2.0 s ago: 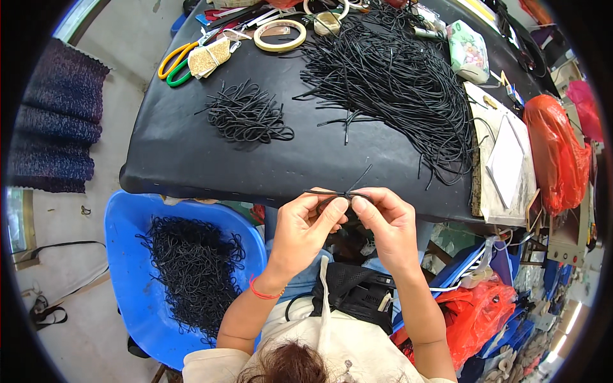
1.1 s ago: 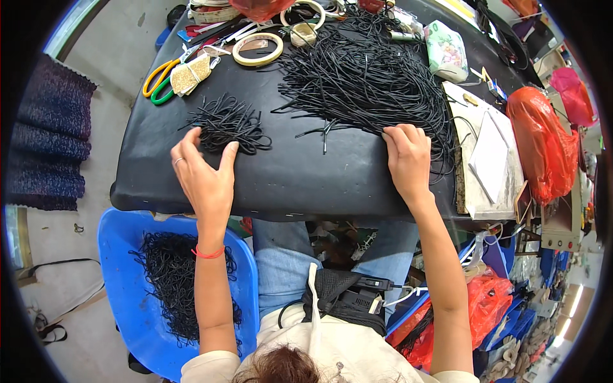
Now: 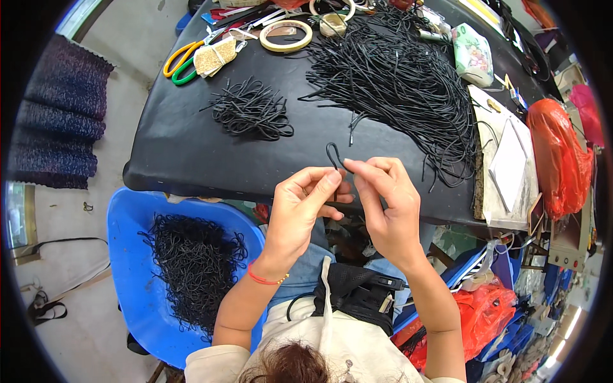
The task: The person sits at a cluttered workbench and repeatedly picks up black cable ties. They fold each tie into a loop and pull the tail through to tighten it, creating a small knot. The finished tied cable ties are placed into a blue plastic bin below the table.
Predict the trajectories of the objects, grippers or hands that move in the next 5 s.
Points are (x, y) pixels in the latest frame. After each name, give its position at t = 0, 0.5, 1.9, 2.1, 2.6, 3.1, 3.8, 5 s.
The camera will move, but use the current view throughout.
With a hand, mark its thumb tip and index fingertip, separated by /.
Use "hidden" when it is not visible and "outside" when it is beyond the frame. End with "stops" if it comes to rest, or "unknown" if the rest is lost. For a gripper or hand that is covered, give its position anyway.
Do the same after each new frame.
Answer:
black cord: (337, 165) (307, 164) (353, 189) (357, 194) (364, 214) (359, 216) (367, 206) (365, 203)
left hand: (336, 176)/(344, 173) (314, 168)/(327, 168) (343, 195)/(345, 181) (351, 203)/(351, 191) (360, 225)/(358, 213) (354, 226)/(353, 220) (360, 216)/(363, 205) (362, 207)/(363, 208)
right hand: (363, 179)/(355, 162) (366, 193)/(367, 177) (357, 203)/(358, 201) (357, 193)/(360, 194) (371, 180)/(367, 191) (362, 195)/(359, 207) (369, 185)/(371, 195) (375, 218)/(367, 205)

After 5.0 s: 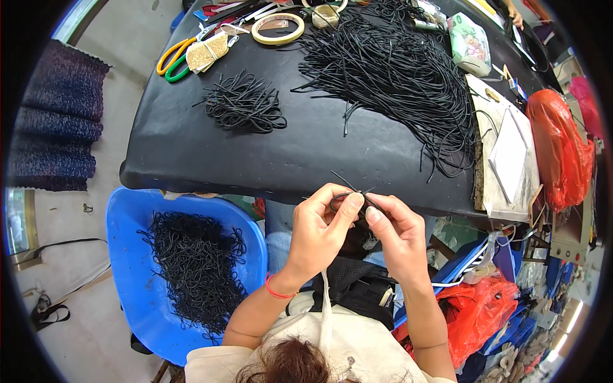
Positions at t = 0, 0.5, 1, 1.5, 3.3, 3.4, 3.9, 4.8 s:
black cord: (361, 194) (371, 207) (360, 186) (373, 215) hidden hidden hidden hidden
black cord: hidden hidden hidden hidden hidden (356, 154) (346, 154) (347, 176)
left hand: (358, 198)/(359, 199) (366, 215)/(365, 209) (361, 186)/(370, 183) (369, 209)/(378, 211) (327, 148)/(334, 123) (345, 167)/(347, 153) (342, 172)/(348, 168) (345, 188)/(353, 181)
right hand: (372, 209)/(363, 196) (375, 192)/(376, 199) (387, 188)/(383, 185) (392, 185)/(373, 194) (396, 140)/(391, 132) (378, 171)/(374, 155) (371, 170)/(371, 157) (359, 190)/(362, 176)

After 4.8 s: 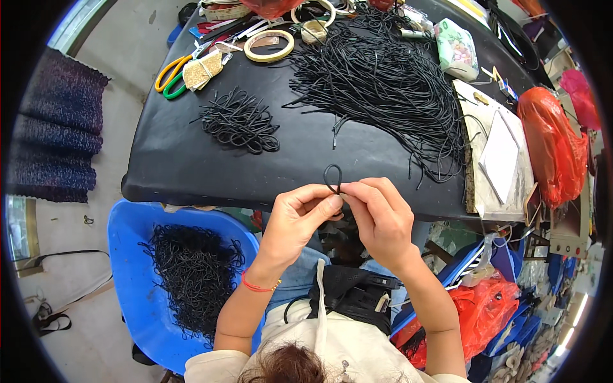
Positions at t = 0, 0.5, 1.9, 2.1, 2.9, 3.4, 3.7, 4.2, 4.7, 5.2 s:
black cord: (336, 187) (347, 205) (341, 214) (347, 217) (350, 207) (355, 220) (355, 219) (355, 194) (353, 208) (342, 191)
left hand: (335, 199)/(343, 191) (336, 220)/(344, 205) (337, 223)/(335, 199) (344, 227)/(341, 205) (343, 224)/(351, 219) (351, 226)/(350, 218) (352, 227)/(349, 217) (346, 199)/(355, 183) (354, 212)/(362, 214) (338, 195)/(345, 187)
right hand: (348, 199)/(350, 186) (362, 201)/(361, 194) (346, 199)/(346, 197) (349, 192)/(348, 196) (371, 177)/(356, 185) (355, 199)/(356, 200) (357, 190)/(356, 197) (371, 184)/(367, 187) (362, 189)/(352, 198) (362, 192)/(362, 181)

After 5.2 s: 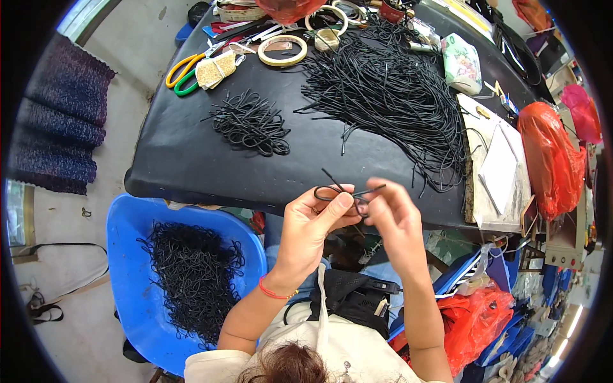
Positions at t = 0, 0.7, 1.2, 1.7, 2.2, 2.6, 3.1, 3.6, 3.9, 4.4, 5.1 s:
black cord: (349, 195) (360, 210) (354, 208) (364, 220) (366, 227) (378, 227) (366, 222) hidden hidden hidden hidden
left hand: (346, 198)/(352, 191) (358, 216)/(360, 214) (349, 214)/(353, 210) (351, 221)/(356, 220) (366, 232)/(366, 230) (370, 228)/(372, 222) (353, 220)/(360, 214) (240, 126)/(220, 116) (300, 151)/(292, 132) (332, 206)/(332, 188) (326, 192)/(335, 187)
right hand: (369, 197)/(368, 187) (370, 216)/(368, 207) (377, 212)/(375, 205) (372, 209)/(365, 216) (372, 211)/(372, 223) (406, 210)/(390, 224) (383, 221)/(378, 223) (400, 138)/(402, 131) (392, 148)/(390, 141) (351, 202)/(348, 195) (353, 195)/(349, 180)

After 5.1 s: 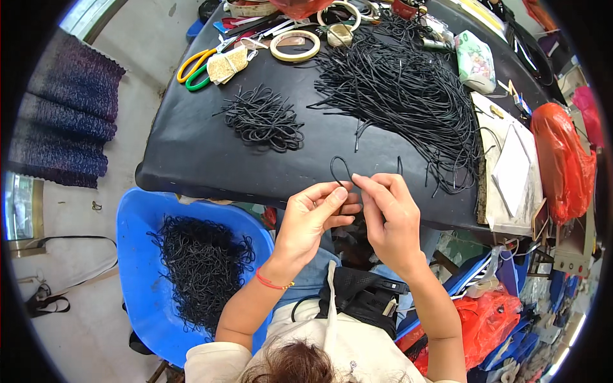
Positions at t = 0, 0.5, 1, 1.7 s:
black cord: (345, 177) (323, 178) (347, 198) (362, 207)
left hand: (340, 190)/(349, 185) (327, 184)/(338, 181) (345, 208)/(349, 210) (350, 213)/(358, 200)
right hand: (368, 194)/(364, 179) (369, 205)/(371, 193) (371, 214)/(371, 202) (367, 232)/(363, 220)

